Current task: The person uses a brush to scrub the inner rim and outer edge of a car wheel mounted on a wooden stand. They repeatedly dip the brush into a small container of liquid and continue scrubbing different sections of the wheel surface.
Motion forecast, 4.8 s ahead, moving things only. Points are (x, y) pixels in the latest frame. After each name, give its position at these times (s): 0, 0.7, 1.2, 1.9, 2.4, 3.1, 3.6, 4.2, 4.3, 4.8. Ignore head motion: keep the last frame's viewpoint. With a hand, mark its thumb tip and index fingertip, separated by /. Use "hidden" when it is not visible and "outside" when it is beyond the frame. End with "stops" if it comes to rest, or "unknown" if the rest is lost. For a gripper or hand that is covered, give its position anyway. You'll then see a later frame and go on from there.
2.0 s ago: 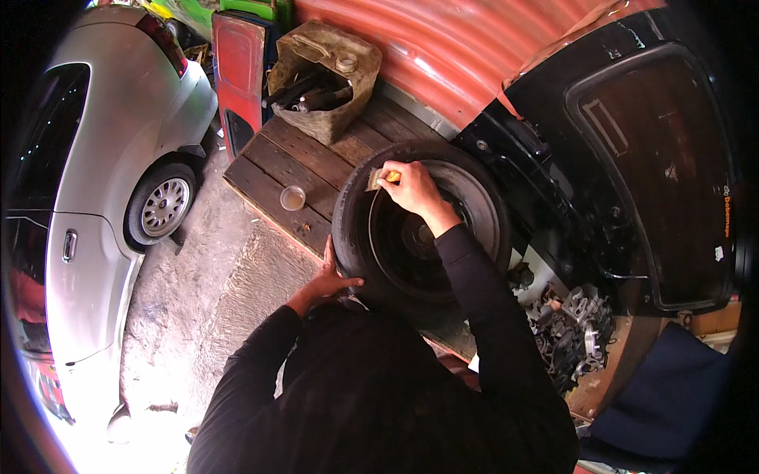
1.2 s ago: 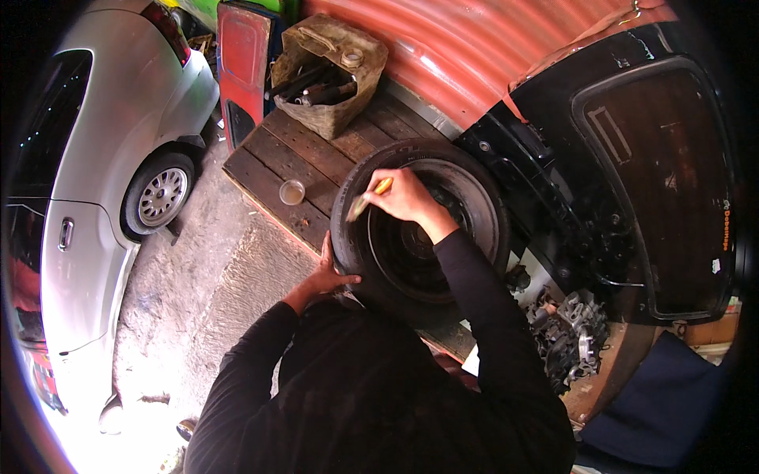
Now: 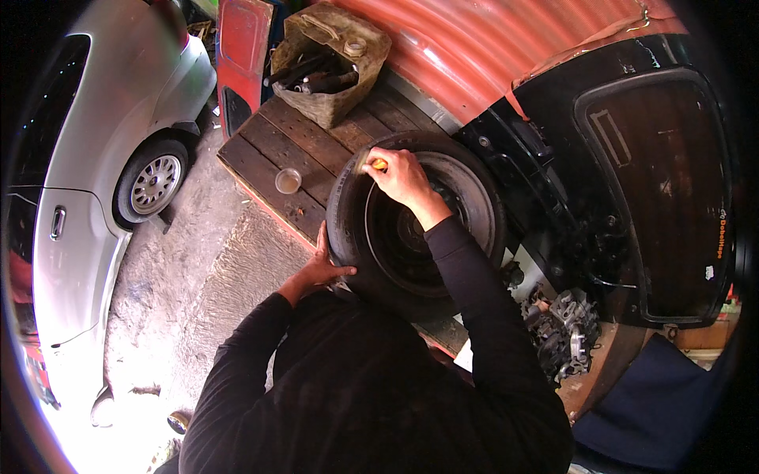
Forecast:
paintbrush with orange handle: (372, 164) (365, 180) (383, 159) (367, 194) (372, 211) (369, 207) (394, 162) (440, 152) (443, 156) (499, 191)
right hand: (362, 168)/(370, 163) (357, 182)/(365, 176) (377, 163)/(383, 160) (357, 201)/(365, 197) (369, 206)/(366, 200) (372, 203)/(365, 207) (399, 158)/(394, 158) (441, 150)/(440, 150) (447, 155)/(444, 154) (502, 193)/(502, 189)

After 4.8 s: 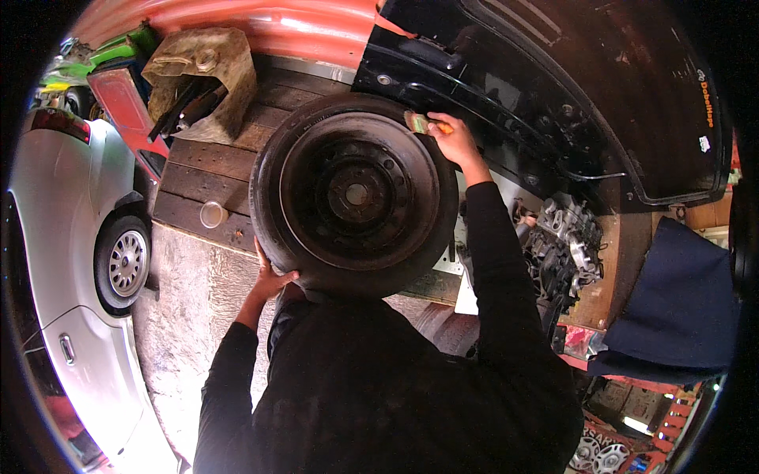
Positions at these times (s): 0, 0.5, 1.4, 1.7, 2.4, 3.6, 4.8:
paintbrush with orange handle: (427, 124) (446, 130) (456, 141) (451, 153) (468, 165) (459, 183) (446, 128)
left hand: (298, 275)/(254, 236) (289, 261)/(256, 238) (247, 239)/(233, 240) (267, 234)/(238, 241) (277, 232)/(242, 241) stops
right hand: (430, 124)/(430, 120) (444, 131)/(444, 129) (454, 133)/(455, 133) (449, 148)/(446, 145) (463, 164)/(469, 163) (454, 180)/(452, 181) (445, 125)/(441, 121)

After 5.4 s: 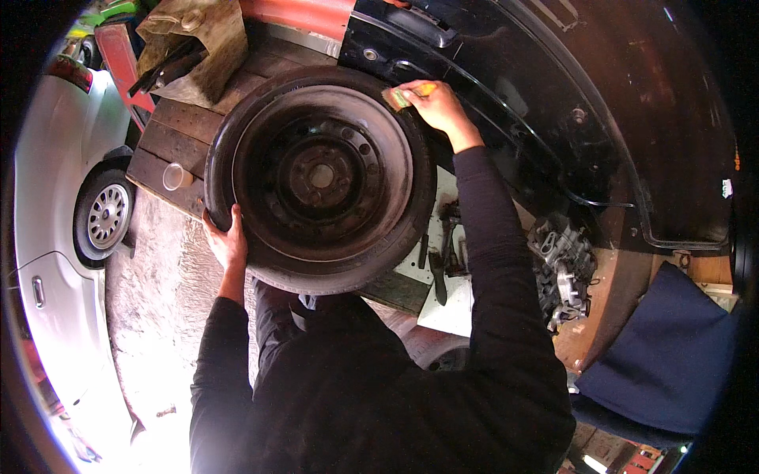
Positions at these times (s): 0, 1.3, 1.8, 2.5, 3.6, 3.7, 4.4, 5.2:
paintbrush with orange handle: (408, 95) (341, 72) (363, 88) (247, 123) (236, 121) (250, 110) (236, 155) (237, 215)
left hand: (236, 204)/(204, 209) (242, 206)/(209, 209) (241, 209)/(206, 213) (245, 207)/(210, 211) (249, 212)/(214, 216) (250, 213)/(214, 216) (222, 220)/(222, 212) (238, 234)/(235, 226)
right hand: (404, 94)/(401, 90) (341, 70)/(343, 76) (361, 90)/(355, 75) (250, 130)/(242, 121) (238, 130)/(231, 125) (246, 118)/(239, 114) (242, 166)/(232, 159) (248, 230)/(232, 225)

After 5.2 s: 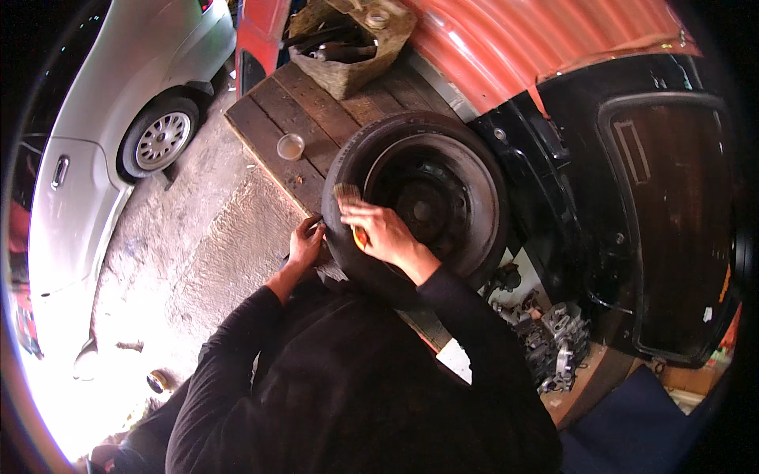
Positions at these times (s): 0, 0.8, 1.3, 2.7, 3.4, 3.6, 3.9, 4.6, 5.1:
paintbrush with orange handle: (353, 214) (365, 216) (360, 214) (359, 239) (360, 201) (363, 195) (382, 253) (360, 225) (404, 276)
right hand: (359, 232)/(346, 220) (366, 216)/(366, 216) (360, 217)/(361, 215) (360, 242)/(361, 240) (358, 203)/(358, 202) (361, 196)/(360, 196) (382, 255)/(382, 254) (360, 234)/(362, 230) (396, 284)/(396, 279)

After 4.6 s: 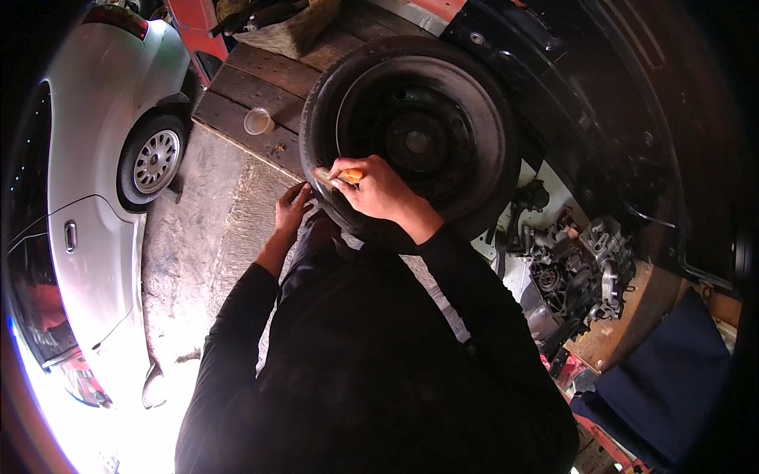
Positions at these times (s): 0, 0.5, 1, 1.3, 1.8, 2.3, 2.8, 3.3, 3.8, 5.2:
paintbrush with orange handle: (338, 177) (403, 220) (376, 217) (383, 217) (453, 220) (350, 211) (442, 245) (343, 218) (480, 234) (477, 236)
left hand: (308, 186)/(308, 184) (309, 186)/(309, 186) (309, 186)/(309, 185) (309, 186)/(309, 185) (308, 185)/(308, 185) (304, 183)/(304, 183) (303, 186)/(304, 186) (297, 185)/(298, 184) (297, 184)/(296, 183) (288, 183)/(292, 184)
right hand: (341, 187)/(342, 182) (397, 230)/(396, 225) (375, 222)/(374, 218) (379, 226)/(379, 220) (447, 231)/(444, 225) (359, 220)/(352, 215) (442, 252)/(433, 241) (350, 239)/(339, 229) (482, 256)/(474, 242) (477, 237)/(471, 232)

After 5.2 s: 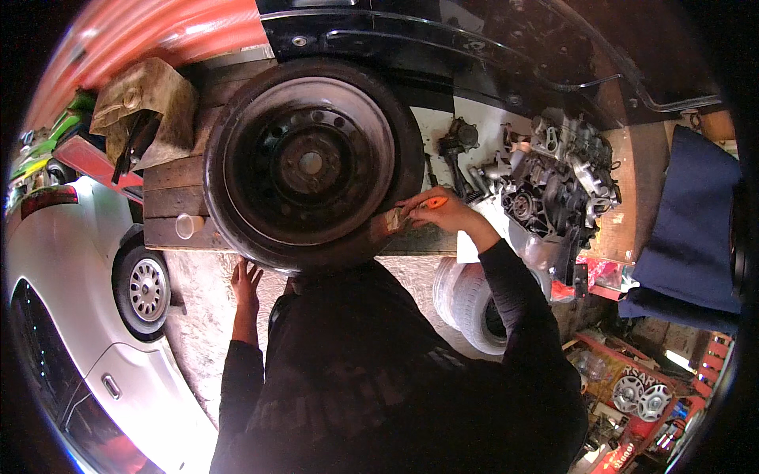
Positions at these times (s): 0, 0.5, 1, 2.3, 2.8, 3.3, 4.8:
paintbrush with orange handle: (410, 212) (420, 172) (420, 168) (426, 200) (417, 206) (437, 201) (369, 257)
right hand: (411, 214)/(402, 212) (418, 178)/(413, 173) (421, 174)/(416, 172) (424, 211)/(419, 204) (418, 215)/(409, 205) (433, 205)/(431, 200) (371, 275)/(365, 266)

